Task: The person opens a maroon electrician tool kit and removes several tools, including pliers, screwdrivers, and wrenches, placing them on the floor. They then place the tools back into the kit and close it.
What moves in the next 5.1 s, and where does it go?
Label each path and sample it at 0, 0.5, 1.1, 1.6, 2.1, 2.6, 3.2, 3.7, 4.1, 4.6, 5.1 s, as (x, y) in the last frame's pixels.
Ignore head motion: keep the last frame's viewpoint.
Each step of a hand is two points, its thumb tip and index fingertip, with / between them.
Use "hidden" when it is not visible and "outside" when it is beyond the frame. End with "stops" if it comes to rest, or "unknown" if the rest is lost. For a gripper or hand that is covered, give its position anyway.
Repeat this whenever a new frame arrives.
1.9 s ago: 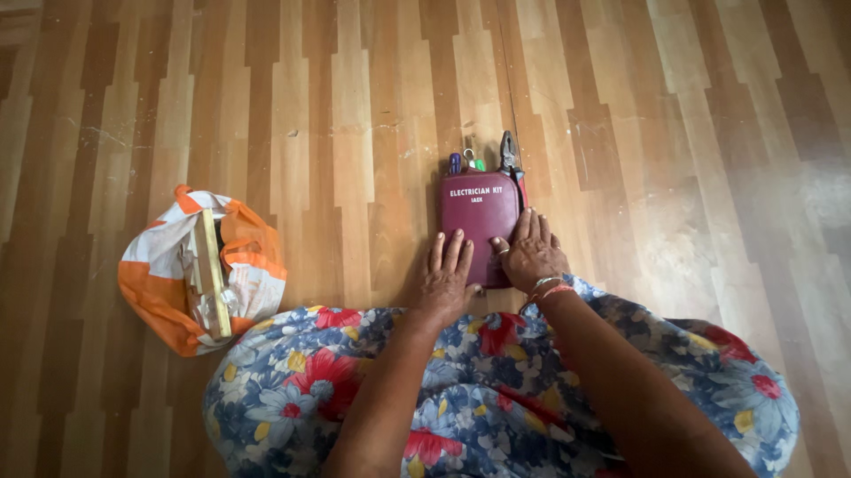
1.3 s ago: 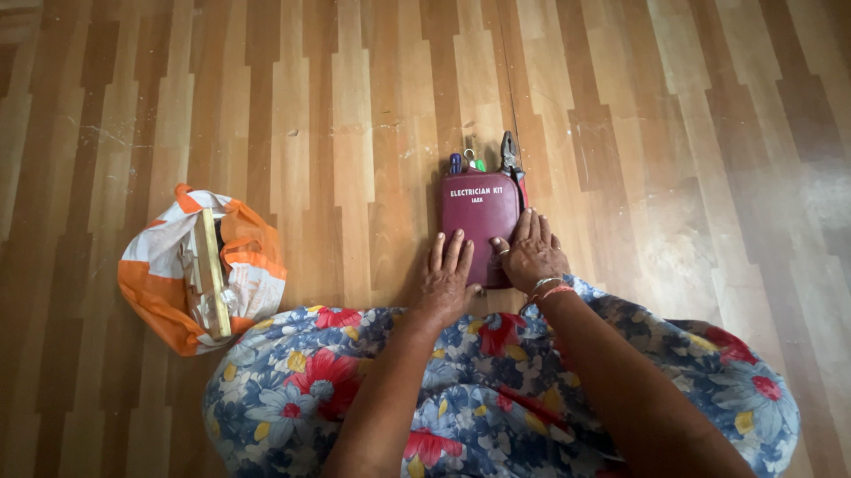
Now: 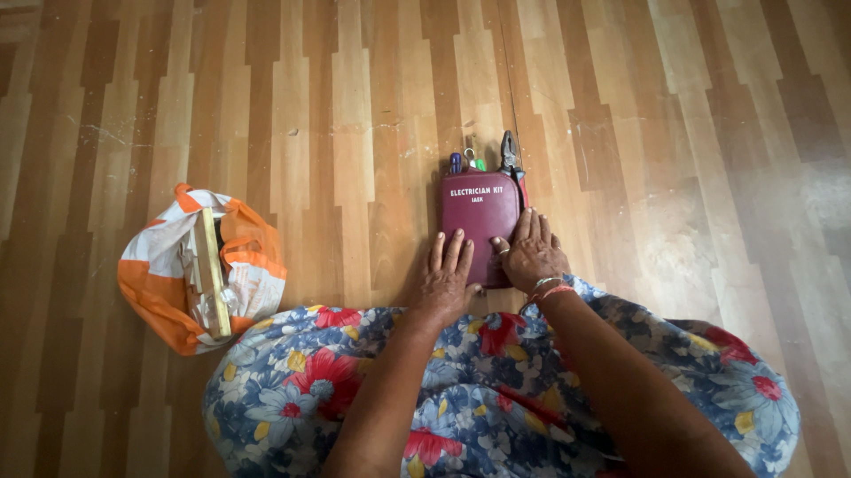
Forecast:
maroon electrician kit case: (479, 228) (479, 228) (476, 222) (474, 231) (455, 234) (455, 237) (443, 235) stops
red-handled pliers: (513, 167) (513, 167) (513, 167) (513, 167) (418, 180) (418, 128) (405, 191) (333, 200) (350, 211) (342, 222) (342, 222)
green-handled scraper: (479, 165) (479, 165) (479, 165) (479, 165) (479, 165) (479, 165) (479, 165) (479, 180) (512, 152) (542, 194) (547, 212)
left hand: (479, 286)/(469, 240) (478, 288)/(469, 240) (456, 209)/(442, 203) (432, 208)/(443, 214) (394, 221)/(395, 229) (386, 224)/(385, 222) (398, 199)/(402, 192) (322, 210)/(326, 207) (344, 225)/(344, 223) (457, 261)/(440, 212) (483, 280)/(469, 237)
right hand: (494, 234)/(528, 208) (493, 235)/(528, 208) (496, 235)/(517, 217) (413, 265)/(429, 221) (410, 204)/(410, 212) (419, 163)/(411, 161) (423, 231)/(409, 221) (476, 197)/(491, 190) (506, 167)/(513, 165) (543, 208)/(553, 211) (493, 223)/(512, 224)

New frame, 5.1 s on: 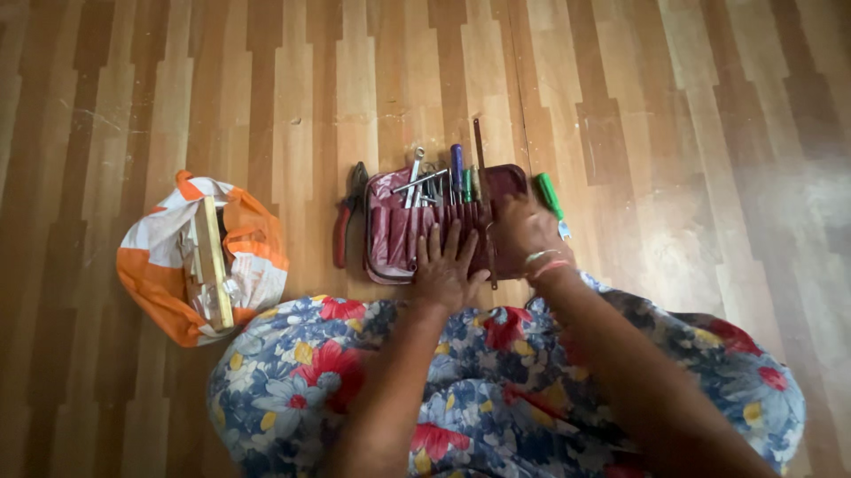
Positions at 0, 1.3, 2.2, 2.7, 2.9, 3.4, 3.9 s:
green-handled scraper: (552, 203) hidden (516, 176) (468, 158) stops
hacksaw blade: (485, 202) (503, 185) (491, 175) stops
blue and green screwdriver pair: (461, 178) (461, 178) (461, 178) (461, 178) (443, 165) (445, 149) (490, 78)
right hand: (498, 214)/(516, 216) (509, 184)/(511, 187) (545, 183)/(561, 200) (473, 186)/(481, 188) (448, 190)/(474, 182) (448, 169)/(478, 167) (505, 103)/(512, 104)

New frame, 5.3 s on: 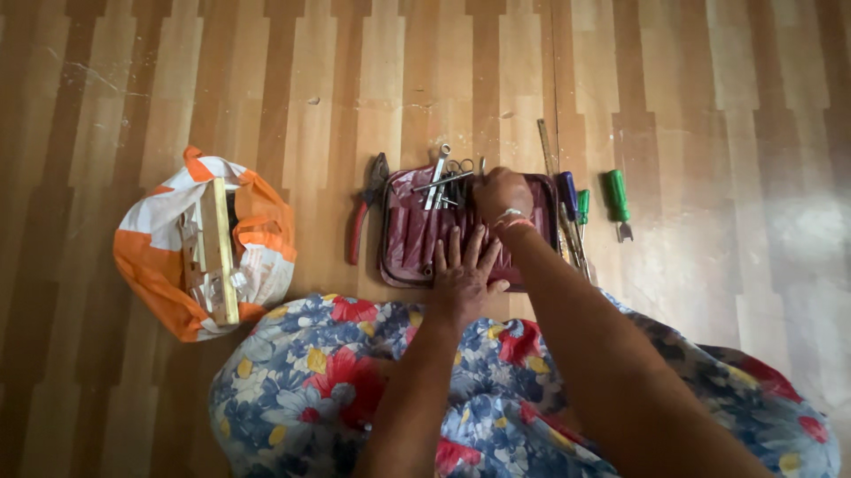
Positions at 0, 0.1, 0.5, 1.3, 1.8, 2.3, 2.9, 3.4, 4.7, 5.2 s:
thin metal screwdriver shaft: (481, 175) (486, 163) (580, 144) (577, 212) hidden hidden hidden hidden hidden hidden
metal scissors: (459, 181) (459, 181) (459, 181) (459, 181) (463, 177) (465, 167) (509, 125) (581, 213) (581, 220) (581, 220)
thin steel rod tool: (443, 181) (443, 181) (443, 181) (443, 181) (443, 181) (443, 181) (443, 181) (443, 181) (462, 146) (589, 231)
right hand: (475, 183)/(491, 191) (479, 170)/(489, 174) (575, 154)/(578, 155) (561, 197)/(574, 200) (461, 200)/(475, 192) (468, 189)/(479, 183) (508, 134)/(504, 136) (582, 217)/(587, 214) (452, 160)/(457, 156) (585, 224)/(586, 218)

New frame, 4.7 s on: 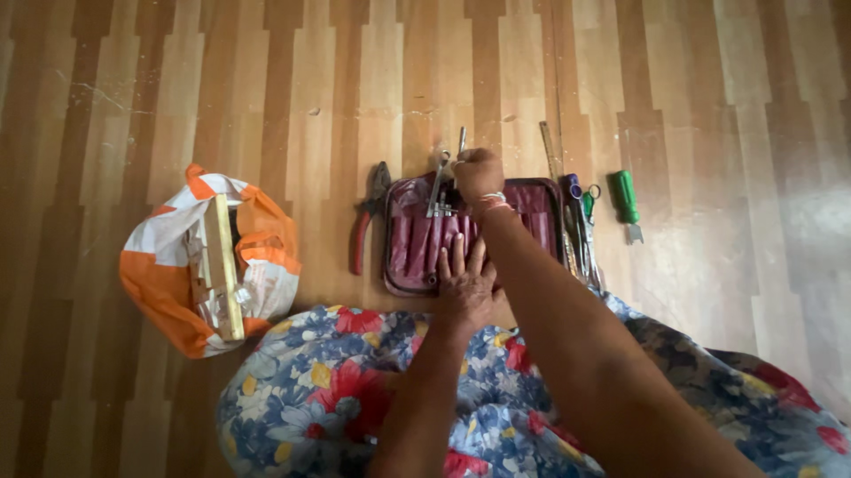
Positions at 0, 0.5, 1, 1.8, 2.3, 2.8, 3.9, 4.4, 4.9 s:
thin steel rod tool: (461, 151) (594, 233) hidden hidden hidden hidden hidden hidden hidden
long steel ring wrench: (437, 185) (437, 185) (437, 185) (443, 172) (450, 171) (439, 149) (449, 235) stops
small steel wrench: hidden (443, 203) (443, 203) (443, 203) (443, 203) (443, 203) (443, 203) (437, 196) (377, 146)
left hand: (505, 289)/(496, 248) (511, 290)/(498, 245) (515, 290)/(501, 245) (438, 181)/(428, 178) (439, 169)/(430, 161) (417, 114)/(415, 124) (410, 175)/(402, 171) (437, 196)/(432, 189) (380, 126)/(374, 129)
right hand: (453, 164)/(458, 160) (590, 225)/(592, 219) (527, 250)/(539, 213) (489, 298)/(510, 241) (486, 298)/(512, 243) (487, 298)/(513, 243) (482, 297)/(507, 242) stops

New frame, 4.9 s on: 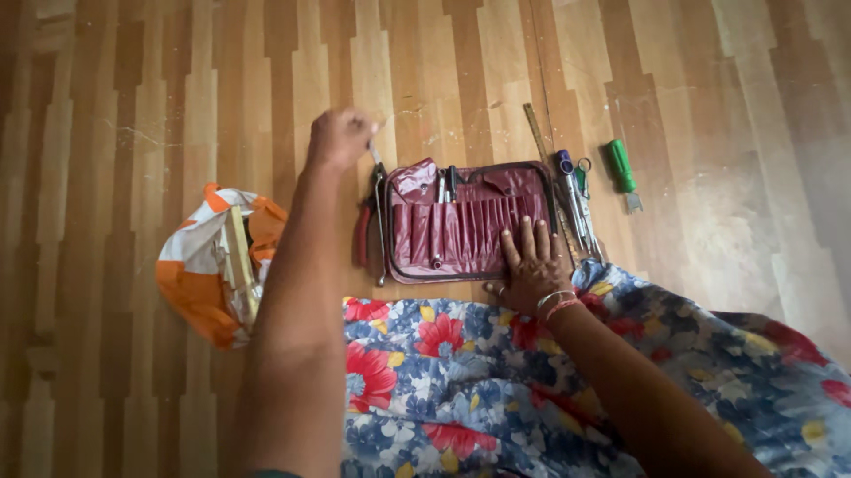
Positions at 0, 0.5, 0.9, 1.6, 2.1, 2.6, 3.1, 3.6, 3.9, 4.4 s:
small steel wrench: (372, 146) (371, 200) hidden hidden hidden hidden hidden hidden hidden hidden
medium steel ring wrench: (440, 215) (440, 215) (437, 206) (436, 196) (434, 162) (362, 221) (361, 228) (359, 240) stops
yellow pencil-like tool with black cap: (452, 179) (452, 179) (452, 179) (452, 179) (452, 179) (452, 179) (452, 179) (450, 171) (443, 164) (354, 211)
left hand: (373, 127)/(368, 130) (379, 190)/(370, 182) (440, 178)/(432, 175) (446, 169)/(435, 170) (431, 123)/(430, 126) (364, 172)/(358, 175) (410, 173)/(403, 169) (456, 180)/(442, 171) (443, 150)/(435, 151) (357, 186)/(351, 188)
right hand: (487, 285)/(508, 227) (484, 280)/(507, 222) (503, 235)/(515, 196) (502, 237)/(518, 200) (503, 238)/(519, 201) (500, 239)/(516, 200) (502, 240)/(517, 201) (515, 254)/(513, 209) (513, 250)/(516, 208) (509, 248)/(516, 208)

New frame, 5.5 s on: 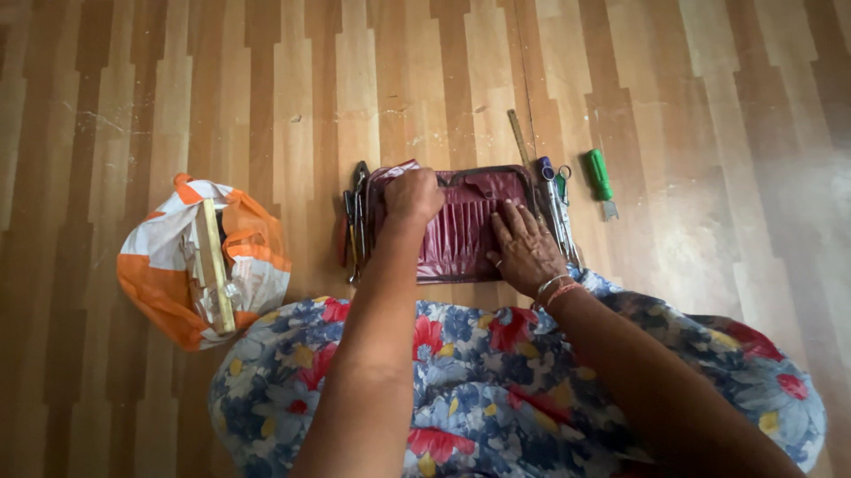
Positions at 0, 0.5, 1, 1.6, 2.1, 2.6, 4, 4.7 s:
green-handled scraper: (601, 182) (601, 182) (601, 182) (601, 182) (601, 182) (589, 160) (431, 153) (381, 164)
short steel socket tool: (433, 198) (438, 180) (332, 172) (346, 199) hidden hidden hidden hidden
left hand: (433, 192)/(428, 190) (441, 185)/(432, 183) (331, 171)/(330, 173) (355, 198)/(338, 184) (455, 262)/(448, 205) (477, 277)/(481, 237) (492, 312)/(494, 256) (492, 314)/(489, 259)
right hand: (489, 253)/(496, 211) (489, 254)/(496, 212) (489, 255)/(495, 213) (488, 258)/(495, 215) (488, 265)/(496, 217) (564, 185)/(572, 171) (426, 183)/(429, 158) (378, 196)/(384, 167)

